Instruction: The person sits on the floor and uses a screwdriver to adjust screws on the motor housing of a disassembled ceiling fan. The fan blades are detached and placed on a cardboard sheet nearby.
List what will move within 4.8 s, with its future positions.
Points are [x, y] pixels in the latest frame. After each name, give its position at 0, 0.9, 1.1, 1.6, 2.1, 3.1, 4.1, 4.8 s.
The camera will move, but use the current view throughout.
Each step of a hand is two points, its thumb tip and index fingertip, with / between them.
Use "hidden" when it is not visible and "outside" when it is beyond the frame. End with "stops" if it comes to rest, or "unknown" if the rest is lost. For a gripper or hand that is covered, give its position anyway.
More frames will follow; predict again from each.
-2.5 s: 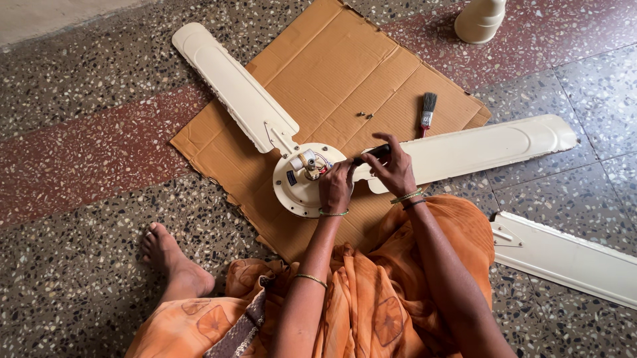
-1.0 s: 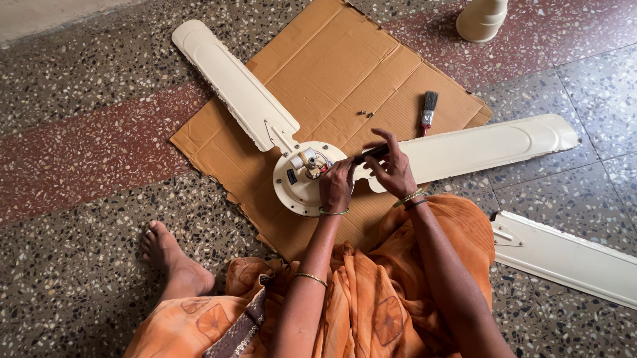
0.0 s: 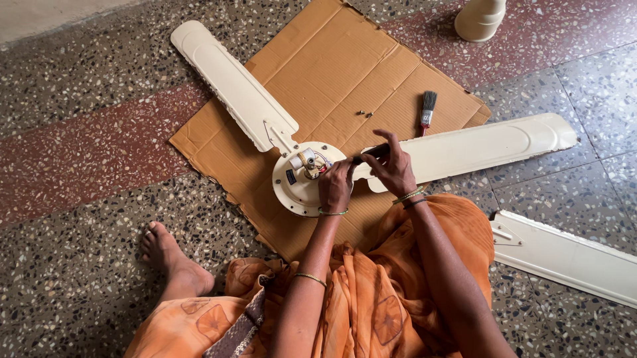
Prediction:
black-handled screwdriver: [370, 153] [372, 154] [372, 154] [371, 152] [372, 154] [395, 164] stops
left hand: [353, 164]/[349, 159] [354, 164]/[350, 159] [354, 164]/[351, 158] [353, 163]/[351, 158] [355, 163]/[353, 158] [375, 170]/[375, 168] [370, 172]/[373, 169] [370, 171]/[371, 171]
right hand: [365, 157]/[376, 132] [366, 157]/[378, 133] [366, 158]/[378, 133] [368, 159]/[379, 130] [369, 159]/[375, 134] [390, 165]/[404, 143] [389, 170]/[406, 145] [384, 169]/[398, 147]

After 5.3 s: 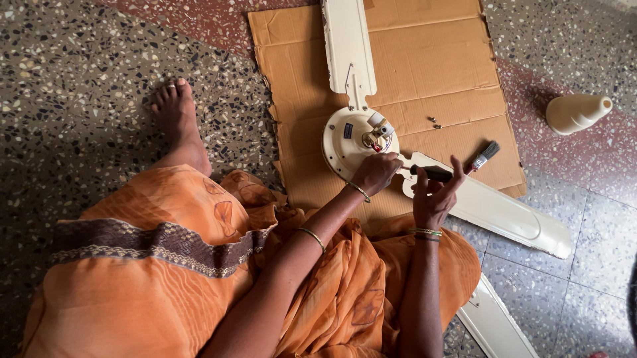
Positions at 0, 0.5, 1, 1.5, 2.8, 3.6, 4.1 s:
black-handled screwdriver: [427, 172] [431, 169] [432, 161] [435, 157] [435, 156] [433, 155] [431, 154]
left hand: [396, 168]/[395, 169] [397, 167]/[399, 167] [402, 161]/[401, 162] stops
right hand: [421, 172]/[455, 157] [425, 173]/[462, 150] [427, 165]/[454, 139] [430, 159]/[457, 138] [429, 157]/[461, 136] [425, 160]/[455, 134] [425, 159]/[450, 134]

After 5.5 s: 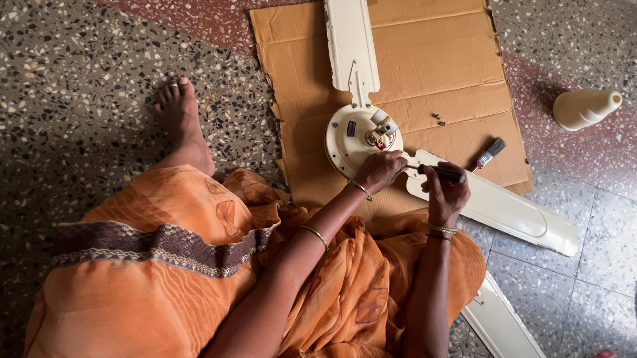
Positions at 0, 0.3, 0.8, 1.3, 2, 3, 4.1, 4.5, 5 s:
right hand: [429, 169]/[441, 160] [425, 169]/[438, 159] [427, 170]/[444, 161] [424, 173]/[439, 157] [422, 173]/[438, 158] [416, 170]/[427, 159] [405, 168]/[416, 164] [415, 167]/[417, 159] [415, 166]/[421, 159]

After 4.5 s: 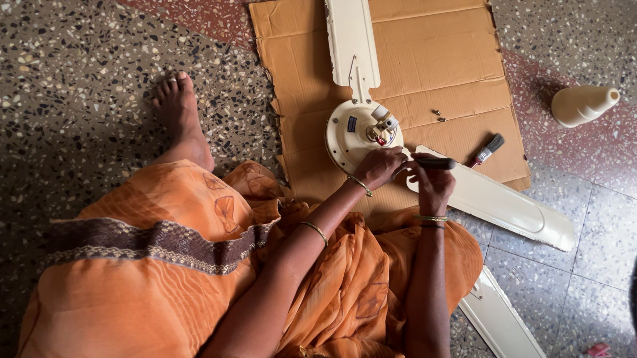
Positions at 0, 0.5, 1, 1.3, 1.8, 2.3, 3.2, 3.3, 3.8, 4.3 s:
right hand: [416, 163]/[418, 155] [416, 163]/[422, 156] [419, 161]/[428, 156] [417, 162]/[429, 154] [417, 162]/[427, 157] [417, 162]/[427, 153] [416, 162]/[427, 152] [419, 164]/[430, 149] [419, 163]/[430, 155] [424, 161]/[451, 148]

